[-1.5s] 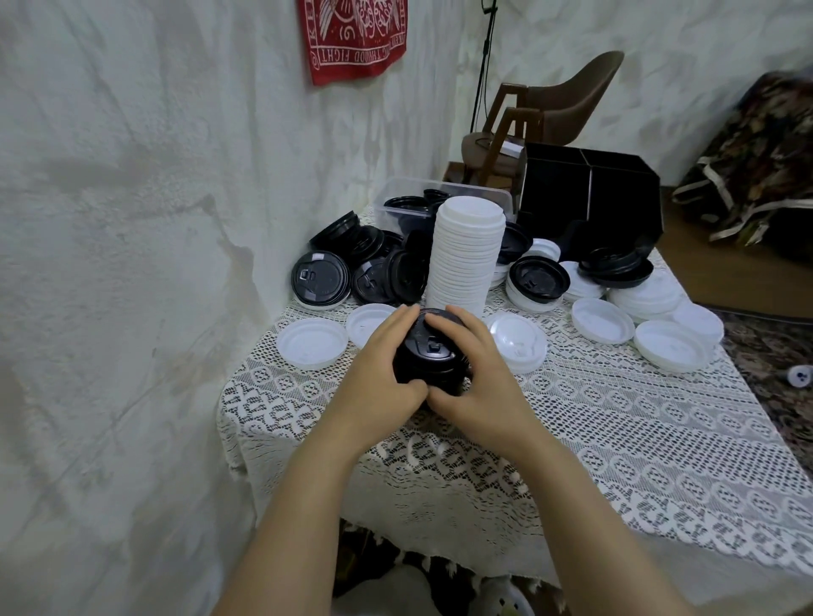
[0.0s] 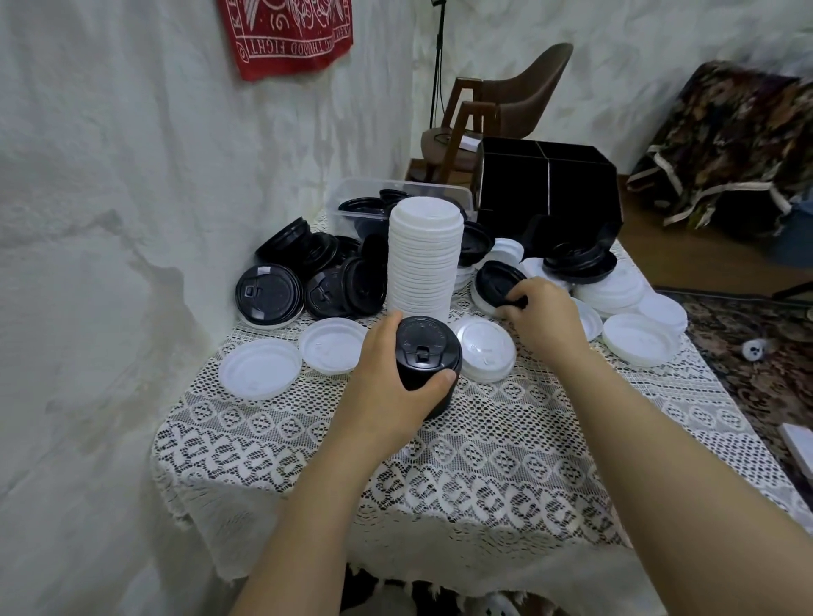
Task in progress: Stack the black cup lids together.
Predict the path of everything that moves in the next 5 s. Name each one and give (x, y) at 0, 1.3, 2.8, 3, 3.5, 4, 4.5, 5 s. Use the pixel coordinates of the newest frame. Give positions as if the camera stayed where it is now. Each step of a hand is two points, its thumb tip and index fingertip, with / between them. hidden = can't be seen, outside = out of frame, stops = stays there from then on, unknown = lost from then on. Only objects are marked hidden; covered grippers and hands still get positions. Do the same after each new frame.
black cup lid: (500, 283) (550, 380) (419, 350) (420, 350) (426, 347) (426, 347) (426, 347) hidden
black cup lid: (363, 285) (363, 285) (363, 285) (363, 285) (365, 274) (355, 284) (392, 311) (429, 339)
left hand: (448, 368)/(402, 303) (453, 367)/(413, 306) (451, 392)/(413, 329) (433, 401)/(413, 326) (370, 298)/(359, 237) (373, 310)/(344, 249) (421, 327)/(378, 271) (463, 356)/(419, 304)
right hand: (500, 308)/(507, 302) (530, 394)/(563, 333) (413, 379)/(407, 314) (413, 379)/(408, 315) (411, 380)/(408, 313) (411, 382)/(409, 314) (412, 387)/(430, 304) (420, 398)/(438, 306)

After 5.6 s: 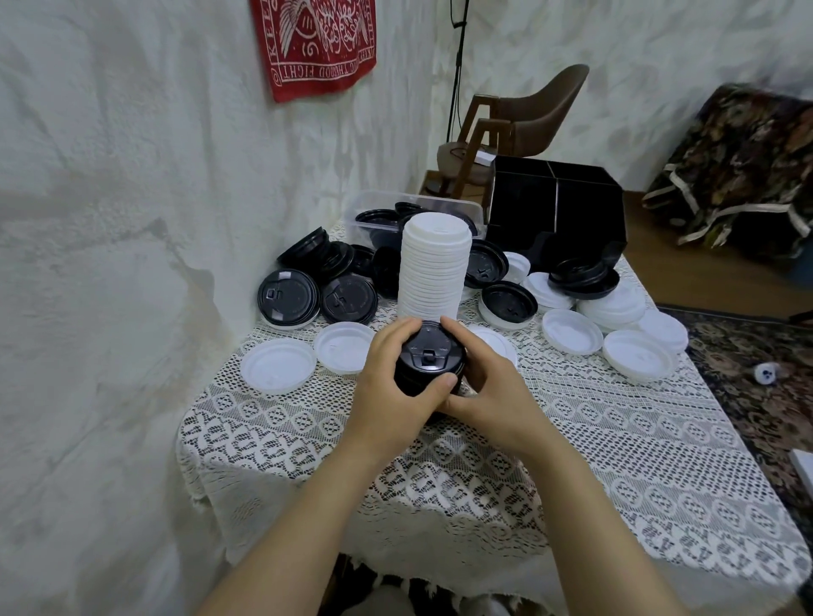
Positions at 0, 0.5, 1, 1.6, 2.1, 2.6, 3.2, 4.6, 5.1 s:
black cup lid: (508, 301) (505, 300) (517, 302) (550, 361) (551, 344) (433, 338) (427, 349) stops
black cup lid: (348, 300) (348, 300) (348, 300) (348, 300) (348, 300) (348, 300) (348, 300) (351, 287) (376, 300)
left hand: (450, 375)/(422, 318) (454, 377)/(424, 322) (454, 377)/(426, 324) (455, 378)/(426, 324) (453, 379)/(424, 322) (462, 388)/(424, 320) (457, 394)/(412, 323) (345, 314)/(348, 250) (397, 325)/(369, 262)
right hand: (429, 397)/(439, 320) (515, 322)/(506, 311) (521, 311)/(521, 308) (564, 382)/(594, 346) (533, 366)/(561, 315) (431, 369)/(423, 306) (415, 375)/(415, 324) (413, 379)/(432, 315) (411, 383)/(435, 312)

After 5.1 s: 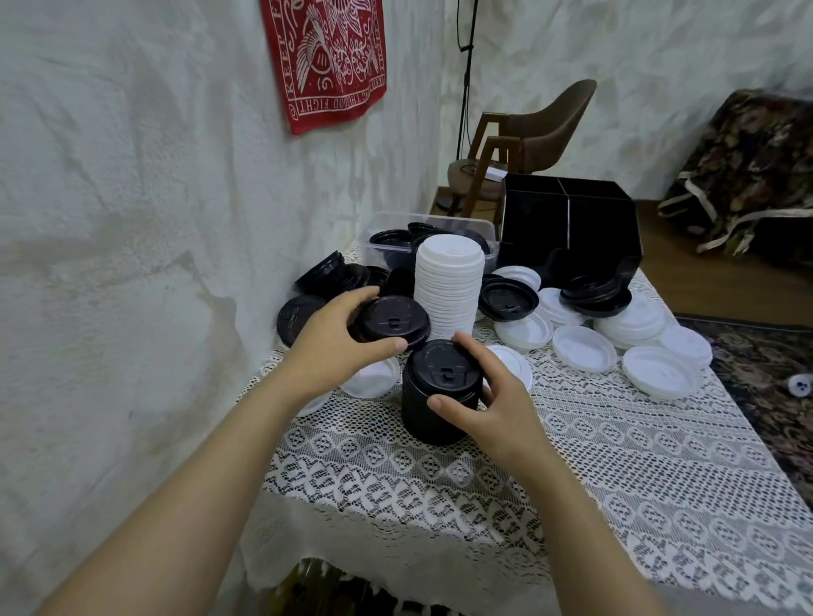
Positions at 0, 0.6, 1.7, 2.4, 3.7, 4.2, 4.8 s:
black cup lid: (391, 323) (443, 361) (445, 370) (437, 368) (437, 368) (437, 368) hidden
black cup lid: (507, 298) (507, 298) (507, 298) (505, 298) (560, 399) (482, 356) (443, 366)
left hand: (412, 347)/(384, 284) (456, 386)/(437, 328) (462, 403)/(429, 336) (457, 402)/(430, 336) (458, 400)/(428, 334) (470, 405)/(423, 330) (469, 414)/(431, 337)
right hand: (427, 405)/(450, 333) (428, 411)/(462, 327) (464, 395)/(456, 345) (519, 321)/(519, 316) (541, 423)/(561, 367) (467, 385)/(483, 319) (432, 397)/(437, 337)

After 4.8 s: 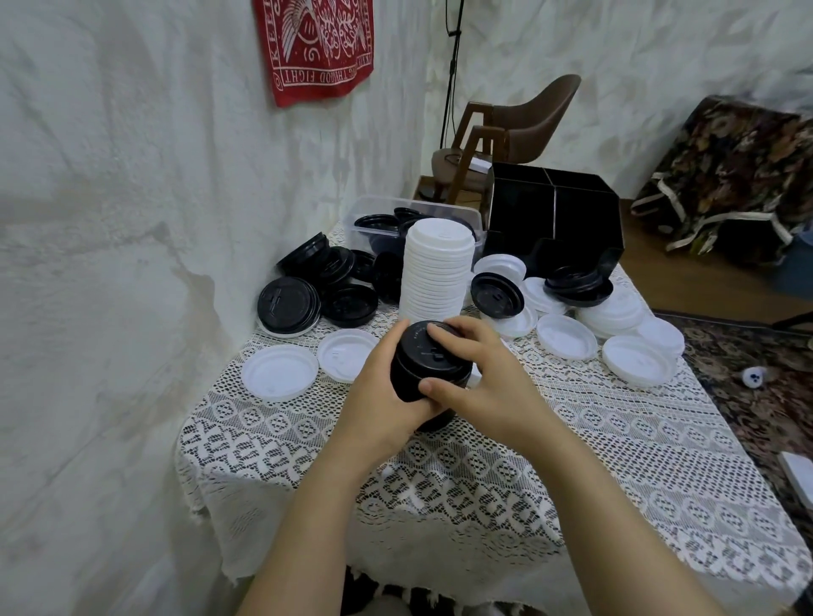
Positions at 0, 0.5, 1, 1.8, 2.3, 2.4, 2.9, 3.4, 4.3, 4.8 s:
black cup lid: (349, 304) (349, 304) (349, 304) (359, 301) (345, 342) (349, 346) (351, 344) (411, 314) (434, 348) (434, 348)
left hand: (458, 398)/(420, 321) (453, 403)/(412, 319) (354, 310)/(353, 288) (362, 290)/(358, 295) (332, 303)/(344, 303) (325, 310)/(333, 304) (357, 367)/(348, 308) (428, 337)/(403, 276) (447, 380)/(424, 312) (448, 380)/(426, 312)
right hand: (421, 381)/(426, 321) (417, 378)/(425, 323) (415, 378)/(424, 323) (415, 376)/(425, 324) (415, 376)/(424, 324) (416, 376)/(424, 324) (415, 378)/(424, 326) (415, 389)/(446, 316) (434, 398)/(452, 321) (522, 314)/(523, 299)

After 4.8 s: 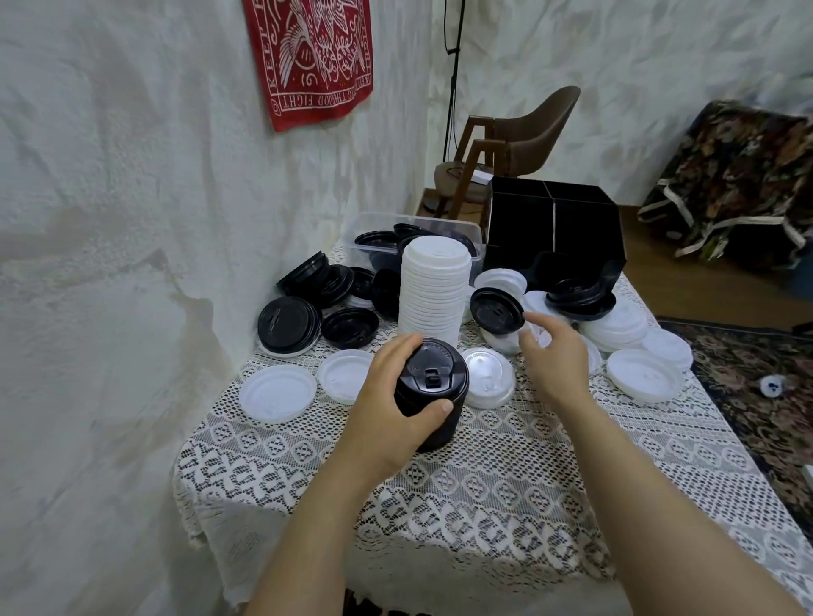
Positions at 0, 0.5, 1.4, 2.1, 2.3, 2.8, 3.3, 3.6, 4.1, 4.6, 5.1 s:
black cup lid: (497, 310) (538, 327) (558, 364) (428, 365) stops
black cup lid: (349, 326) (349, 326) (349, 326) (349, 326) (349, 326) (349, 326) (349, 326) (359, 322) (359, 304) (351, 383) (353, 392)
left hand: (445, 401)/(423, 331) (445, 401)/(421, 329) (452, 400)/(419, 327) (449, 415)/(401, 318) (450, 412)/(415, 325) (443, 421)/(419, 337) (409, 415)/(423, 341) (367, 326)/(366, 323) (357, 316)/(358, 324) (356, 410)/(325, 371) (370, 416)/(330, 339)
right hand: (522, 330)/(523, 314) (562, 330)/(551, 332) (534, 389)/(558, 329) (423, 404)/(413, 331) (421, 406)/(412, 333) (413, 403)/(428, 335) (415, 406)/(436, 344) stops

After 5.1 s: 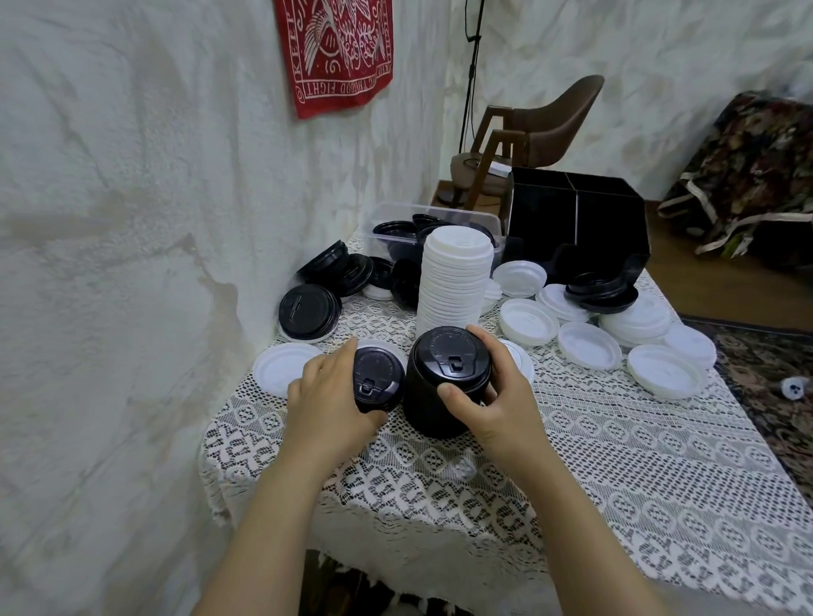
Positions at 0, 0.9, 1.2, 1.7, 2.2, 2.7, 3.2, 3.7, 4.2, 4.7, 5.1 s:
black cup lid: (373, 378) (461, 340) (460, 349) (458, 352) (455, 353) (457, 354) stops
black cup lid: (598, 288) (598, 288) (598, 288) (598, 288) (598, 288) (598, 288) (595, 289) (593, 289) (580, 300) (571, 397) (574, 402)
left hand: (389, 403)/(350, 327) (489, 360)/(439, 297) (490, 374)/(447, 312) (490, 381)/(447, 317) (482, 391)/(444, 326) (485, 387)/(445, 322) (479, 386)/(449, 328) (483, 386)/(450, 323) stops
right hand: (436, 390)/(461, 331) (443, 402)/(453, 336) (445, 400)/(471, 322) (452, 401)/(467, 326) (451, 401)/(471, 326) (458, 402)/(469, 326) (580, 309)/(595, 274) (569, 295)/(601, 281) (558, 319)/(582, 288) (535, 417)/(586, 363) (558, 428)/(571, 358)

